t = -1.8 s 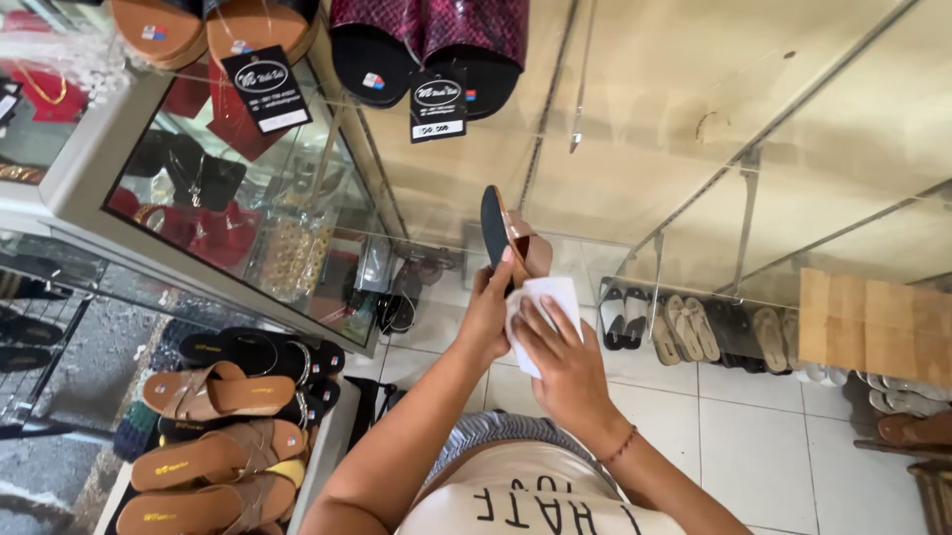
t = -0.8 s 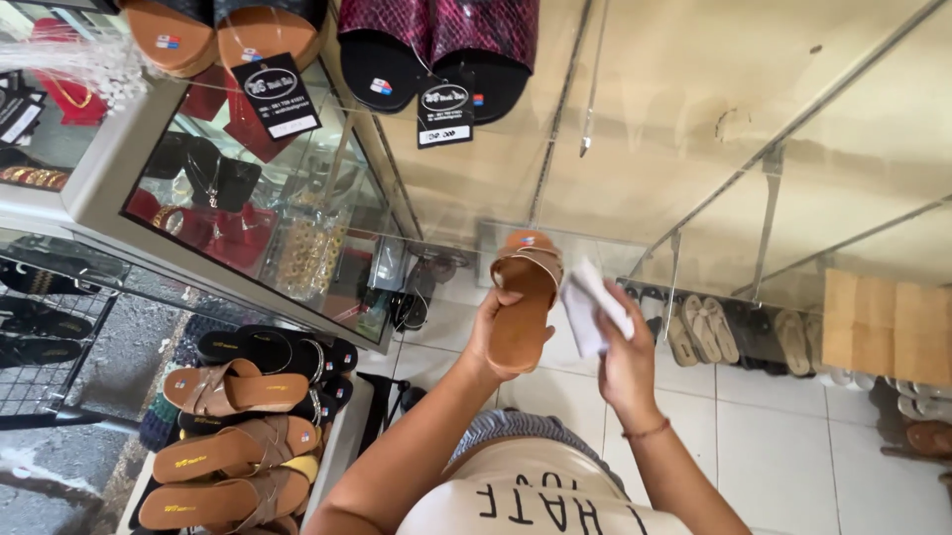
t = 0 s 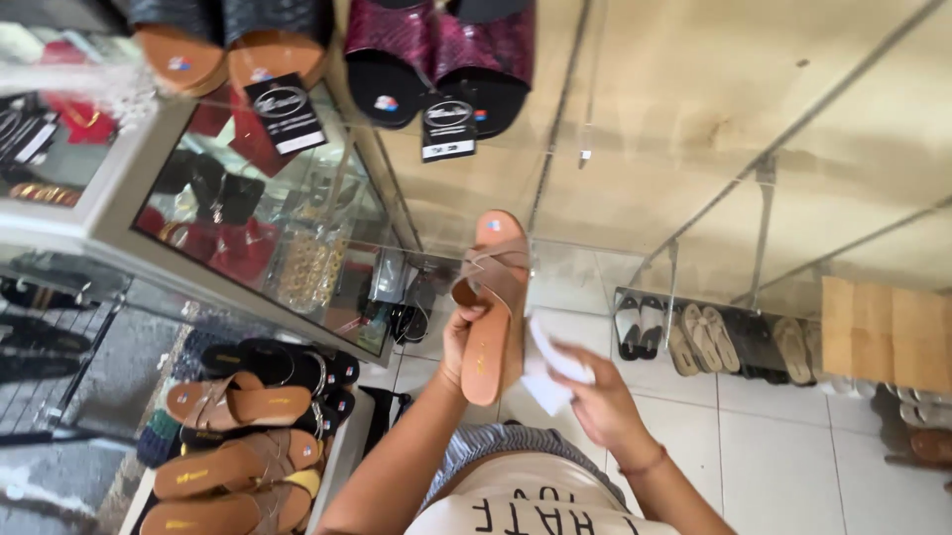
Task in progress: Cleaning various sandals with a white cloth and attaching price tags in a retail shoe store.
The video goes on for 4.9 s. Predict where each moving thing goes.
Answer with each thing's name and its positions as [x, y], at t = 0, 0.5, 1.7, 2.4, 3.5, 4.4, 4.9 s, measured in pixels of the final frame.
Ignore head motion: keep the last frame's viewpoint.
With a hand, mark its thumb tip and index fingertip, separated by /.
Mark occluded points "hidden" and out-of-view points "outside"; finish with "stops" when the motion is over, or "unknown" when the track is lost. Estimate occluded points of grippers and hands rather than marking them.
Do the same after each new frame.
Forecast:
white cleaning cloth: [550, 366] [591, 271] [546, 316] [586, 322] [600, 298] [584, 304] [552, 326]
tan wedge sandal with beige crossed straps: [492, 305] [546, 328] [529, 363] [529, 342] [531, 389] [548, 335] [550, 324]
left hand: [477, 311]/[509, 297] [541, 344]/[564, 325] [537, 368]/[549, 331] [531, 364]/[538, 317] [526, 405]/[546, 367] [511, 307]/[554, 305] [525, 307]/[554, 305]
right hand: [560, 377]/[554, 342] [585, 289]/[594, 252] [562, 353]/[542, 333] [605, 358]/[574, 332] [607, 313]/[596, 289] [595, 331]/[590, 299] [559, 342]/[551, 325]

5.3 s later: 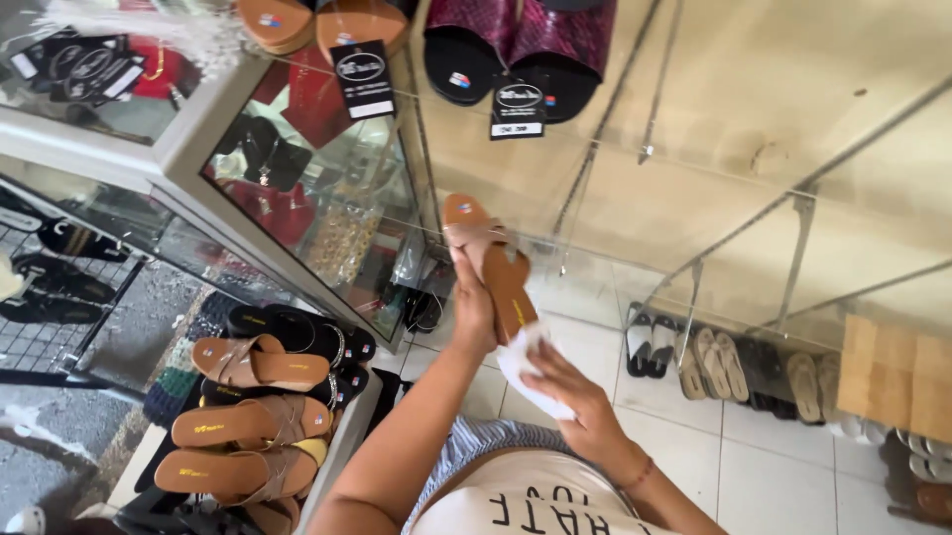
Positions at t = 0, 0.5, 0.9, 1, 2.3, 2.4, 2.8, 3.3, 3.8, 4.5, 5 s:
white cleaning cloth: [531, 370] [548, 304] [612, 361] [617, 373] [671, 124] [671, 122] [702, 110] [659, 305] [594, 330] [298, 390] [213, 375]
tan wedge sandal with beige crossed straps: [489, 270] [507, 272] [525, 307] [538, 326] [670, 33] [671, 31] [636, 59] stops
tan wedge sandal with beige crossed straps: [259, 364] [259, 364] [259, 364] [259, 364] [259, 364] [259, 364] [259, 364] [259, 364] [259, 364] [259, 364] [214, 364]
left hand: [453, 254]/[495, 246] [501, 263]/[540, 276] [532, 334]/[492, 284] [545, 352]/[507, 296] [630, 252]/[622, 165] [631, 249]/[627, 161] [629, 242]/[623, 158] [616, 225]/[638, 154] [491, 327]/[482, 282] [184, 394]/[197, 384] [166, 412]/[193, 400]
right hand: [550, 396]/[523, 373] [544, 351]/[525, 326] [633, 354]/[607, 331] [638, 351]/[596, 313] [680, 90]/[684, 54] [682, 85]/[686, 52] [730, 84]/[717, 21] [671, 296]/[649, 277] [600, 324]/[591, 317] [295, 387]/[298, 385] [205, 373]/[209, 367]

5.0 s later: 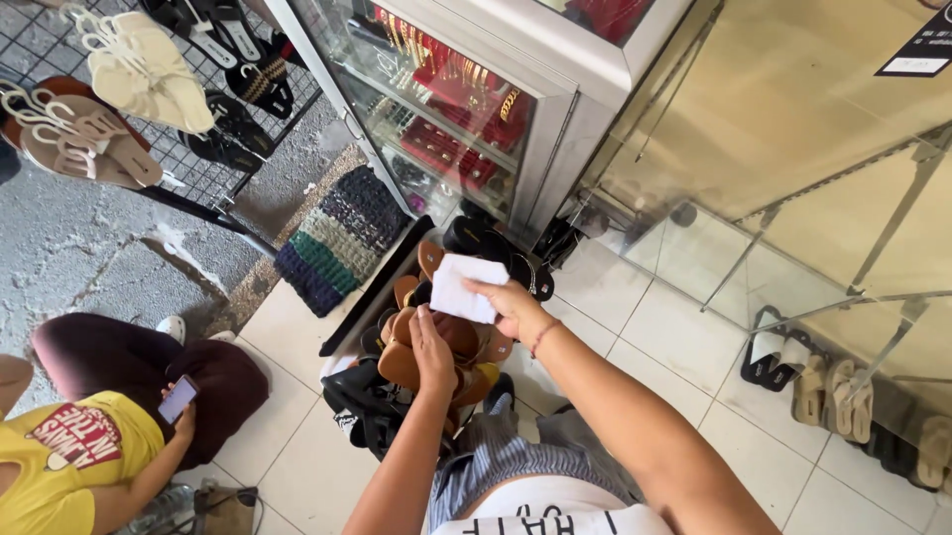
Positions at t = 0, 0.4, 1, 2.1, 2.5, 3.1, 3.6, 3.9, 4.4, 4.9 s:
white cleaning cloth: [467, 287] [550, 313] [734, 305] outside outside outside outside [942, 327] outside [945, 407]
tan wedge sandal with beige crossed straps: [440, 269] [531, 271] [702, 290] [816, 327] [801, 328] [822, 295] [802, 286] [814, 281] [830, 291] [792, 273]
left hand: [420, 311]/[431, 302] [496, 290]/[537, 284] [695, 265]/[719, 269] [880, 340]/[878, 320] [851, 307]/[836, 278] [898, 304]/[881, 284] [838, 277]/[804, 258] [834, 262]/[841, 270] [896, 275]/[891, 283] [805, 233]/[861, 253]
right hand: [466, 283]/[460, 276] [569, 306]/[549, 294] [728, 314]/[734, 281] outside outside outside [940, 373]/[949, 331] [926, 350]/[938, 324] outside [931, 441]/[919, 397]

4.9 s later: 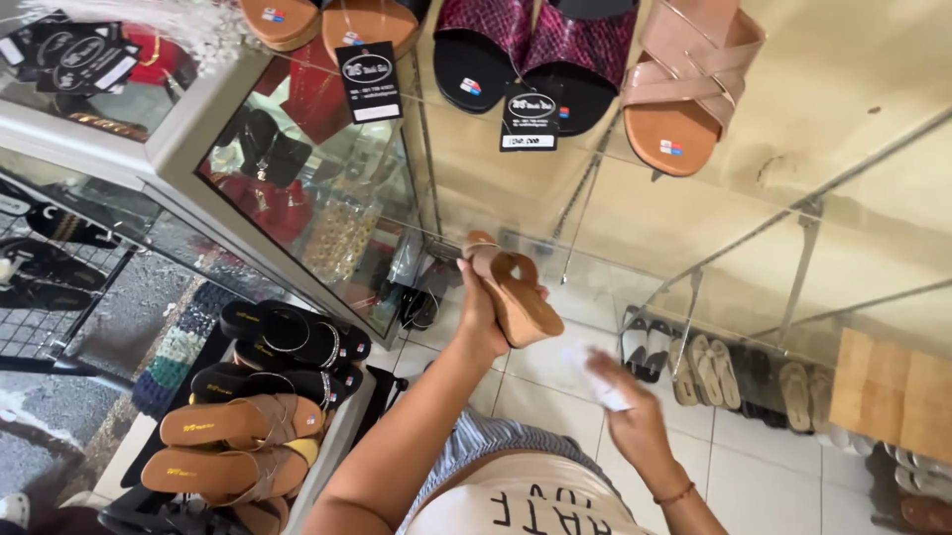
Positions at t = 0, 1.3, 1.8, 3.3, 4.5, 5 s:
white cleaning cloth: [598, 377] [605, 330] [619, 341] [573, 312] [548, 400] [543, 360]
tan wedge sandal with beige crossed straps: [509, 290] [552, 337] [524, 317] [503, 371] [474, 282] [503, 286]
left hand: [458, 260]/[521, 262] [547, 366]/[541, 320] [524, 339]/[516, 296] [501, 365]/[526, 338] [442, 262]/[471, 272] [472, 264]/[506, 262]
right hand: [600, 411]/[575, 375] [605, 332]/[605, 295] [611, 363]/[601, 330] [577, 348]/[558, 335] [548, 415]/[531, 394] [538, 392]/[522, 364]

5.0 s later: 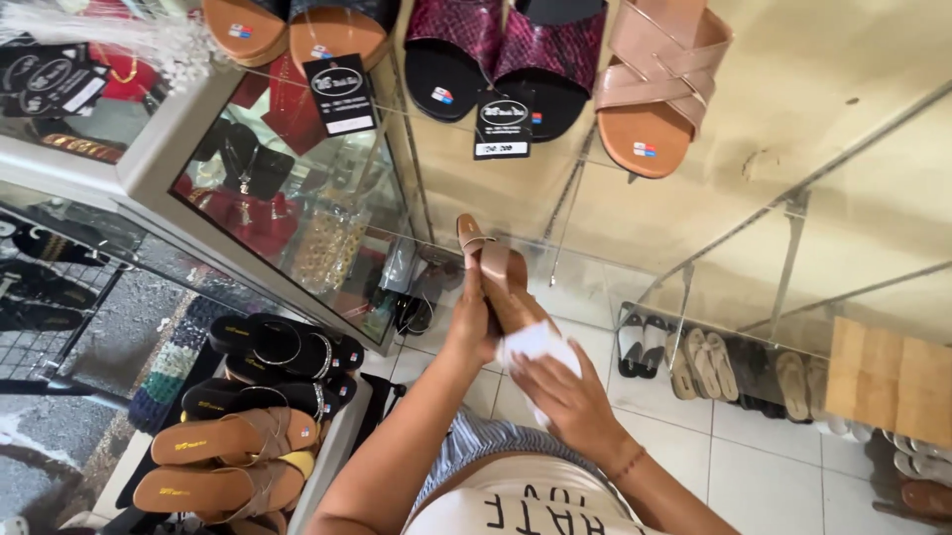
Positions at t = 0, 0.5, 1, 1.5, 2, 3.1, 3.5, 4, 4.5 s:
white cleaning cloth: [538, 360] [598, 304] [530, 363] [600, 303] [561, 336] [566, 354] [532, 369] [570, 318] [574, 319]
tan wedge sandal with beige crossed straps: [498, 285] [541, 310] [494, 316] [565, 337] [539, 361] [558, 331] [517, 277] [547, 301] [515, 290]
left hand: [467, 263]/[501, 261] [538, 311]/[545, 297] [499, 292]/[538, 287] [564, 324]/[551, 291] [557, 367]/[554, 321] [522, 303]/[534, 299] [476, 272]/[498, 267] [523, 281]/[558, 274] [515, 271]/[521, 275]
right hand: [534, 392]/[517, 365] [593, 316]/[599, 278] [532, 385]/[519, 363] [597, 330]/[583, 301] [565, 381]/[548, 348] [565, 359]/[558, 337] [537, 392]/[522, 360] [558, 347]/[555, 316] [578, 359]/[554, 320]

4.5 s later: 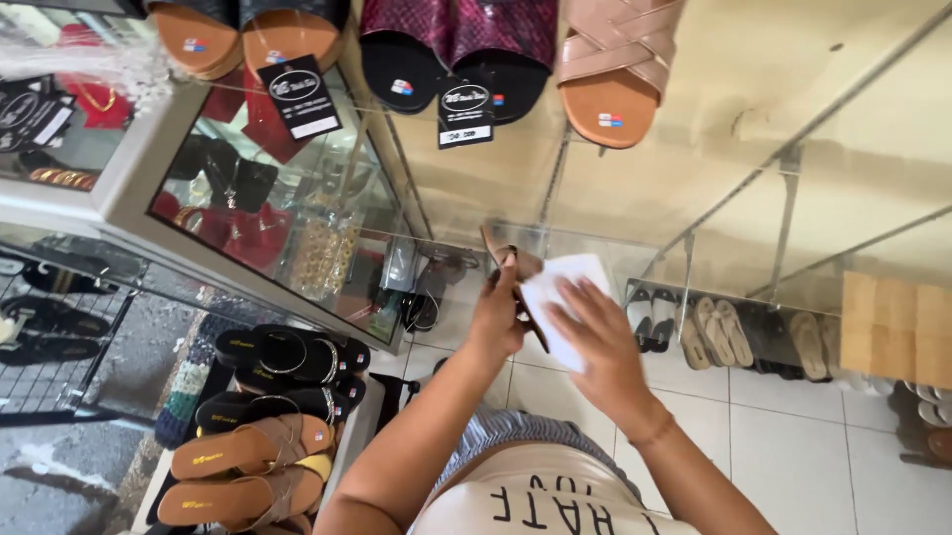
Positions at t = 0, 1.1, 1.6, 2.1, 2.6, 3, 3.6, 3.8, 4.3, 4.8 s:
white cleaning cloth: [570, 305] [557, 320] [621, 279] [581, 327] [660, 307] [668, 309] [556, 378] [555, 349] [546, 389] [636, 389]
tan wedge sandal with beige crossed straps: [513, 279] [513, 309] [563, 336] [537, 367] [536, 356] [530, 360] [537, 328] [552, 334] [491, 277] [587, 348]
left hand: [511, 261]/[519, 264] [476, 304]/[518, 286] [537, 321]/[556, 305] [553, 325]/[569, 322] [518, 316]/[541, 319] [512, 340]/[519, 316] [503, 297]/[533, 295] [528, 303]/[546, 303] [449, 256]/[487, 247] [587, 397]/[546, 320]
right hand: [577, 345]/[549, 307] [551, 335]/[555, 293] [625, 286]/[626, 253] [569, 371]/[563, 341] [666, 301]/[660, 285] [658, 318]/[669, 292] [560, 396]/[557, 364] [552, 359]/[545, 326] [549, 411]/[530, 385] [653, 386]/[622, 343]

